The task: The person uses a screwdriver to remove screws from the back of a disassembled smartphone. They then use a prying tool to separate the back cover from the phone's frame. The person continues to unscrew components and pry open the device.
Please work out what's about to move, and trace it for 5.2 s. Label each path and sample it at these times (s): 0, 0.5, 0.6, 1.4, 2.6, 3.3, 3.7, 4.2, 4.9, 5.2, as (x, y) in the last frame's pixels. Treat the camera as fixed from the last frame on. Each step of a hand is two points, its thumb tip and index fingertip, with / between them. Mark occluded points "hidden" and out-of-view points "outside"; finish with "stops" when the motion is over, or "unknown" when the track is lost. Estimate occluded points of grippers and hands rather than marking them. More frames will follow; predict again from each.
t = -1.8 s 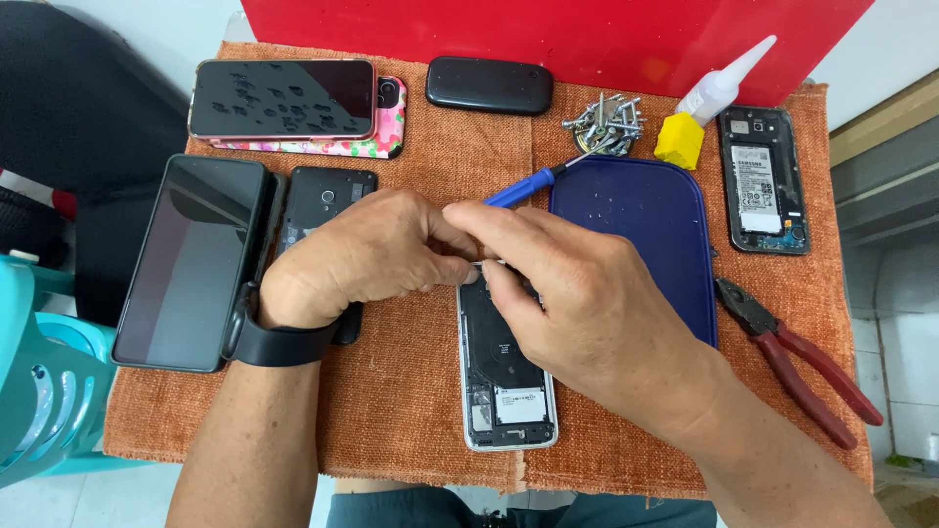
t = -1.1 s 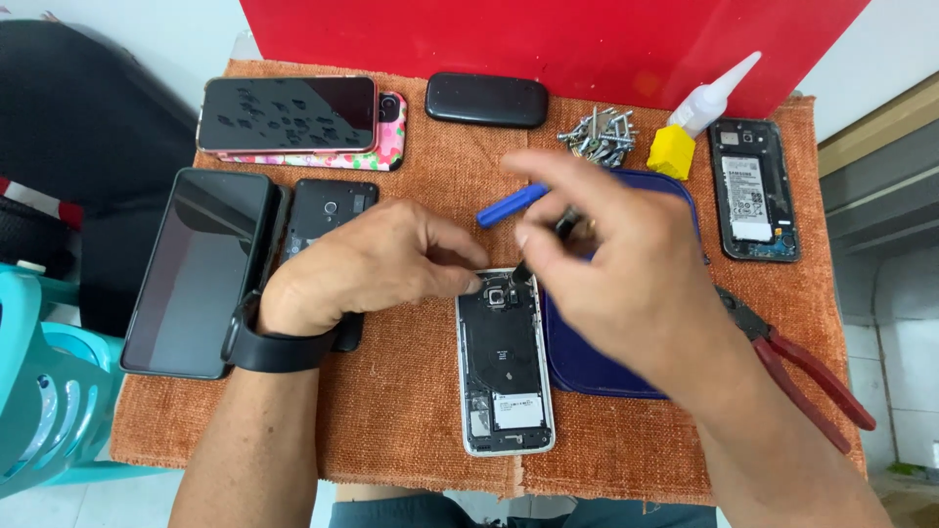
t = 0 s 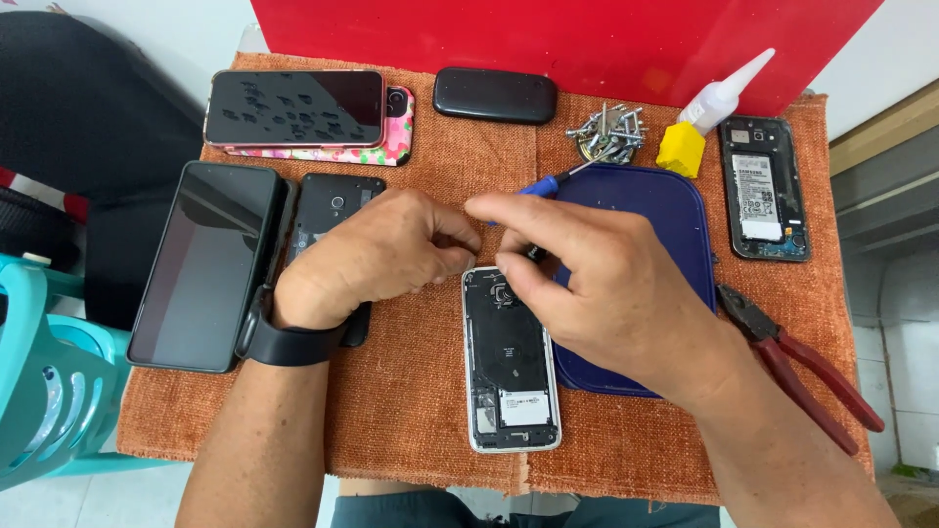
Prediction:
black precision screwdriver: (537, 255) (535, 257) (534, 257) (530, 262) hidden hidden (532, 280) (541, 266) (554, 246) (551, 248)
left hand: (456, 261)/(471, 276) (460, 262)/(480, 278) (461, 262)/(481, 276) (470, 261)/(464, 279) (468, 273)/(465, 287) (470, 273)/(475, 284) (463, 253)/(475, 275) (462, 256)/(477, 275) (480, 286)/(494, 277) (477, 285)/(495, 281)
right hand: (508, 252)/(473, 202) (509, 255)/(472, 205) (508, 254)/(471, 205) (499, 260)/(465, 214) (494, 281)/(470, 216) (497, 278)/(476, 231) (503, 281)/(485, 233) (500, 289)/(472, 249) (517, 237)/(512, 191) (514, 238)/(508, 197)

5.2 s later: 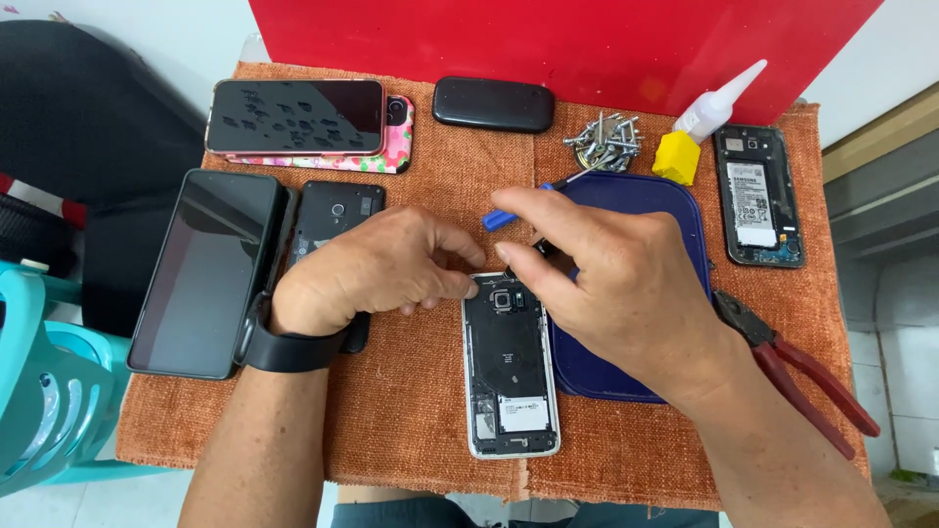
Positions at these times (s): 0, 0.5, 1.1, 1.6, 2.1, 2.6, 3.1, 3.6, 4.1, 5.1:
black precision screwdriver: (544, 249) (538, 255) hidden hidden hidden hidden (537, 253) (533, 247) (531, 250) (525, 245)
left hand: (473, 287)/(491, 283) (473, 288)/(490, 286) (474, 286)/(484, 290) (476, 286)/(475, 291) (479, 288)/(466, 290) (479, 288)/(481, 288) stops
right hand: (509, 240)/(502, 200) (499, 247)/(493, 208) (490, 244)/(475, 207) (495, 249)/(452, 201) (490, 265)/(438, 211) (503, 257)/(454, 207) (503, 239)/(483, 195) (502, 235)/(484, 180) (500, 237)/(481, 185) (499, 245)/(483, 175)

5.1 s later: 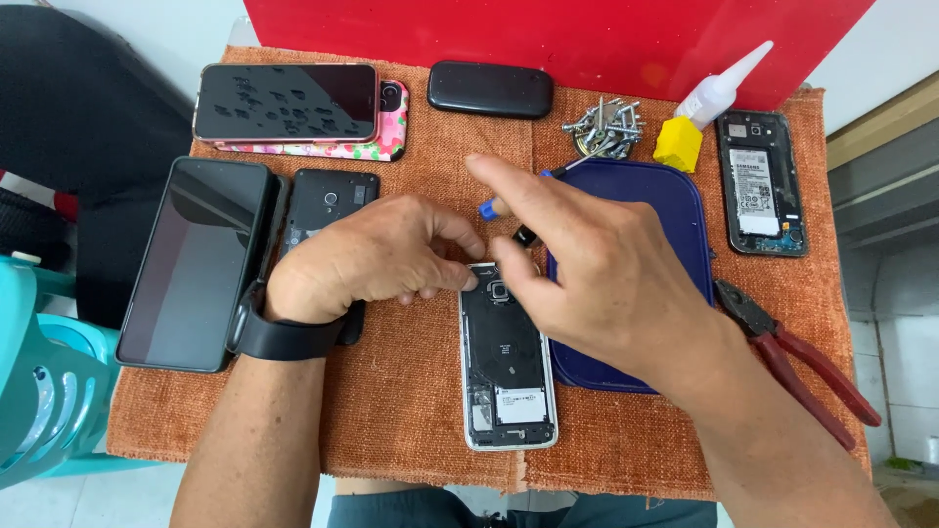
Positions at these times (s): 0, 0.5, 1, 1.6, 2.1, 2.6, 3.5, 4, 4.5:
black precision screwdriver: (527, 236) (533, 236) (532, 237) hidden hidden hidden (524, 240) (522, 244) (528, 267)
left hand: (475, 279)/(483, 283) (475, 282)/(491, 275) (474, 283)/(493, 274) (478, 280)/(482, 279) (479, 281)/(485, 277) (477, 279)/(484, 277) (458, 248)/(483, 261) (451, 253)/(484, 266) (469, 265)/(485, 272)
right hand: (500, 236)/(483, 164) (520, 223)/(485, 168) (514, 226)/(483, 172) (492, 241)/(477, 177) (500, 247)/(465, 174) (491, 246)/(467, 181) (497, 237)/(477, 174) (496, 239)/(476, 181) (482, 264)/(476, 204)

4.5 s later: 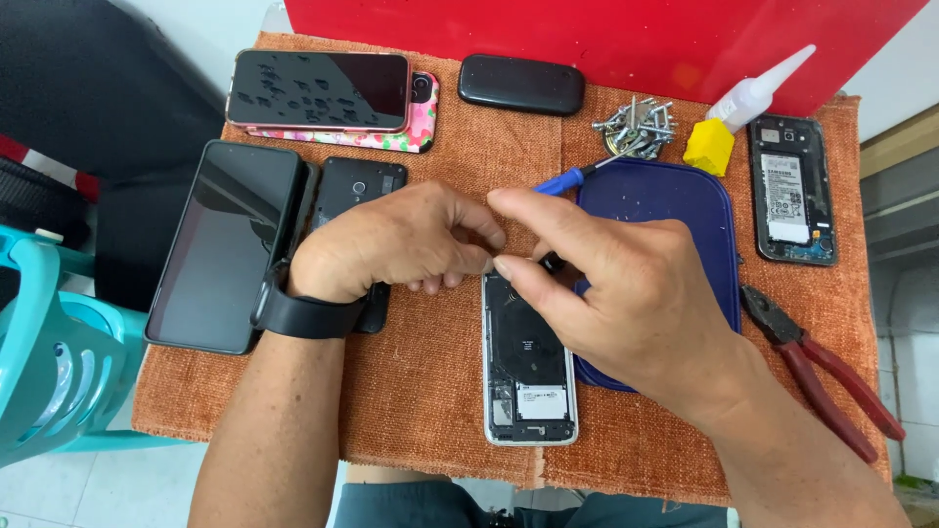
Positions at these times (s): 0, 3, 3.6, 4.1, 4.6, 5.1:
black precision screwdriver: (553, 263) (644, 241) (646, 244) (684, 245) stops
left hand: (489, 259)/(504, 267) (485, 454)/(464, 438) (510, 428)/(495, 363) (518, 430)/(500, 369) (500, 396)/(489, 365) (494, 392)/(485, 363)
right hand: (505, 257)/(504, 196) (599, 225)/(628, 163) (599, 229)/(624, 178) (630, 221)/(665, 169) (651, 216)/(671, 169) (652, 210)/(666, 173)

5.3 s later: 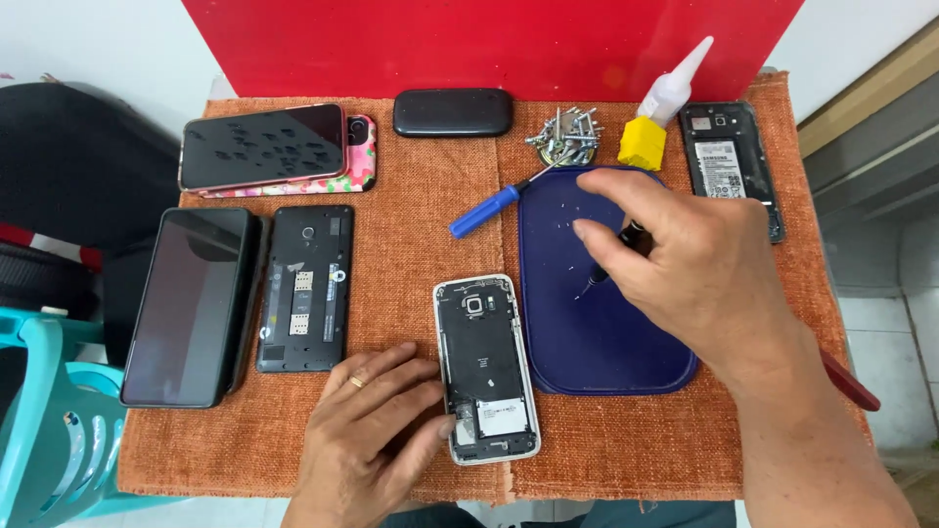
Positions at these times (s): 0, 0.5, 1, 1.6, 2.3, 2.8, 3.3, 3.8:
black precision screwdriver: (622, 245) (621, 246) (622, 244) (588, 259) (513, 268) (512, 269) (508, 275) (507, 274)
right hand: (583, 220)/(589, 183) (584, 223)/(591, 186) (582, 225)/(589, 183) (541, 242)/(554, 193) (467, 250)/(472, 210) (466, 249)/(471, 213) (467, 251)/(466, 220) (463, 252)/(465, 221)

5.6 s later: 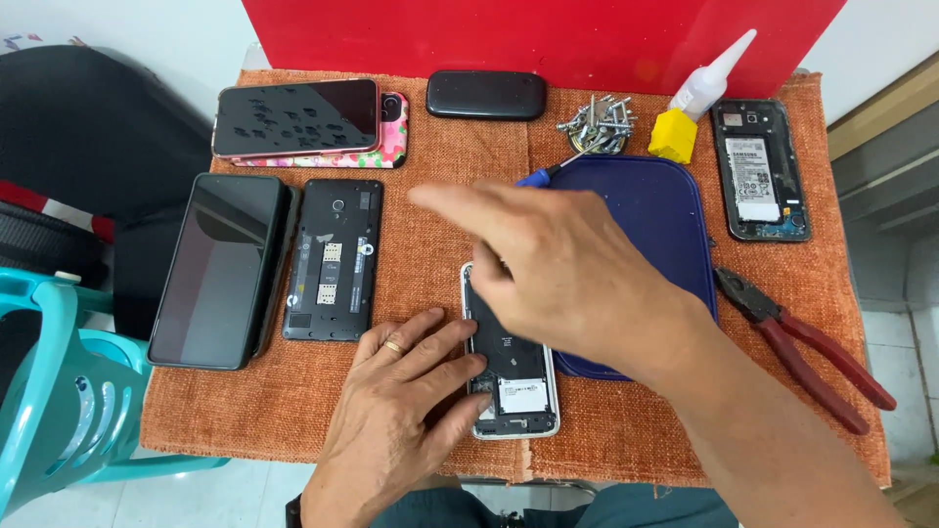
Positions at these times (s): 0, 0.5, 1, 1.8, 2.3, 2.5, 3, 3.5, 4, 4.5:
left hand: (488, 395)/(482, 362) (472, 496)/(473, 469) unknown
right hand: (483, 226)/(431, 192) (485, 216)/(444, 177) (486, 222)/(448, 177) (487, 249)/(458, 177) (515, 221)/(468, 167) (512, 225)/(463, 171) (513, 221)/(466, 168) (514, 220)/(465, 169) (505, 223)/(469, 169) (484, 225)/(472, 168)

